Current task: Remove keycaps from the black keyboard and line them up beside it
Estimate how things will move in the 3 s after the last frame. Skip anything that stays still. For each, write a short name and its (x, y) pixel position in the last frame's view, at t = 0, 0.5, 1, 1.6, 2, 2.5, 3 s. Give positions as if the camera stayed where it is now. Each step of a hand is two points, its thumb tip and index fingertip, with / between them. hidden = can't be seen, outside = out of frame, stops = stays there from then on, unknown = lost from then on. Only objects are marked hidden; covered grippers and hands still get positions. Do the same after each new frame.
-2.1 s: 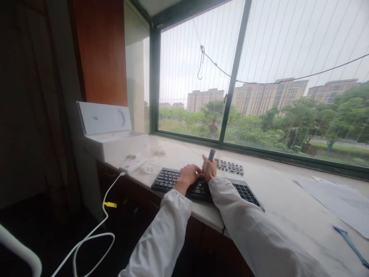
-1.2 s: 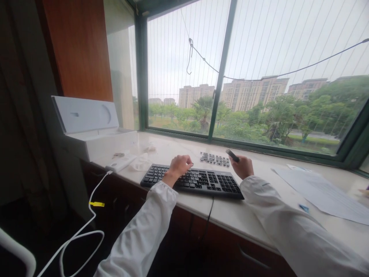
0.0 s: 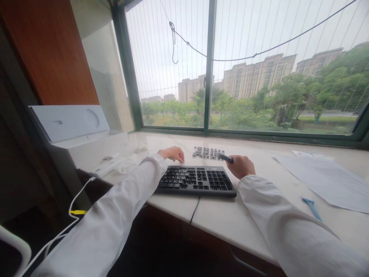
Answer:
dark handheld keycap puller: (227, 158) (225, 159) (223, 160) (223, 160) (223, 160) (225, 159) (226, 145)
left hand: (183, 163)/(183, 161) (189, 149)/(188, 148) (193, 148)/(192, 146) (193, 148)/(193, 147) (194, 148)/(193, 145) (181, 144)/(182, 142) (175, 166)/(176, 168)
right hand: (228, 160)/(228, 165) (228, 159)/(228, 165) (227, 160)/(227, 165) (227, 160)/(228, 166) (227, 160)/(227, 165) (227, 160)/(228, 165) (216, 146)/(219, 155)

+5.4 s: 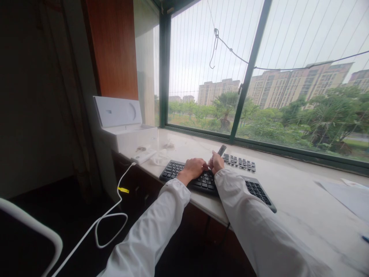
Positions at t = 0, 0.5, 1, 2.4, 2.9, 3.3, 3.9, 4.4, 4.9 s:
dark handheld keycap puller: hidden (217, 150) hidden (222, 153) (259, 170) (250, 172) stops
small black keycap: hidden hidden hidden (199, 157) hidden hidden hidden hidden (216, 152)
left hand: (207, 168)/(207, 169) (207, 169)/(206, 168) (207, 169)/(206, 169) (202, 160)/(202, 158) (211, 154)/(211, 154) (211, 152)/(211, 151) (216, 152)/(217, 151) (217, 152)/(217, 151) (214, 150)/(215, 148)

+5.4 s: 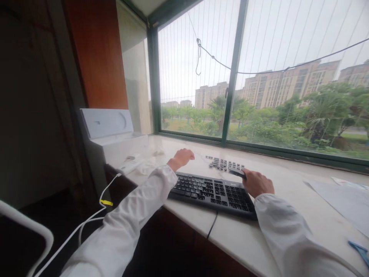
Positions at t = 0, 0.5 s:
dark handheld keycap puller: (238, 174) (228, 155)
left hand: (193, 157)/(194, 159) (189, 176)/(190, 177)
right hand: (244, 176)/(243, 177) (217, 156)/(218, 164)

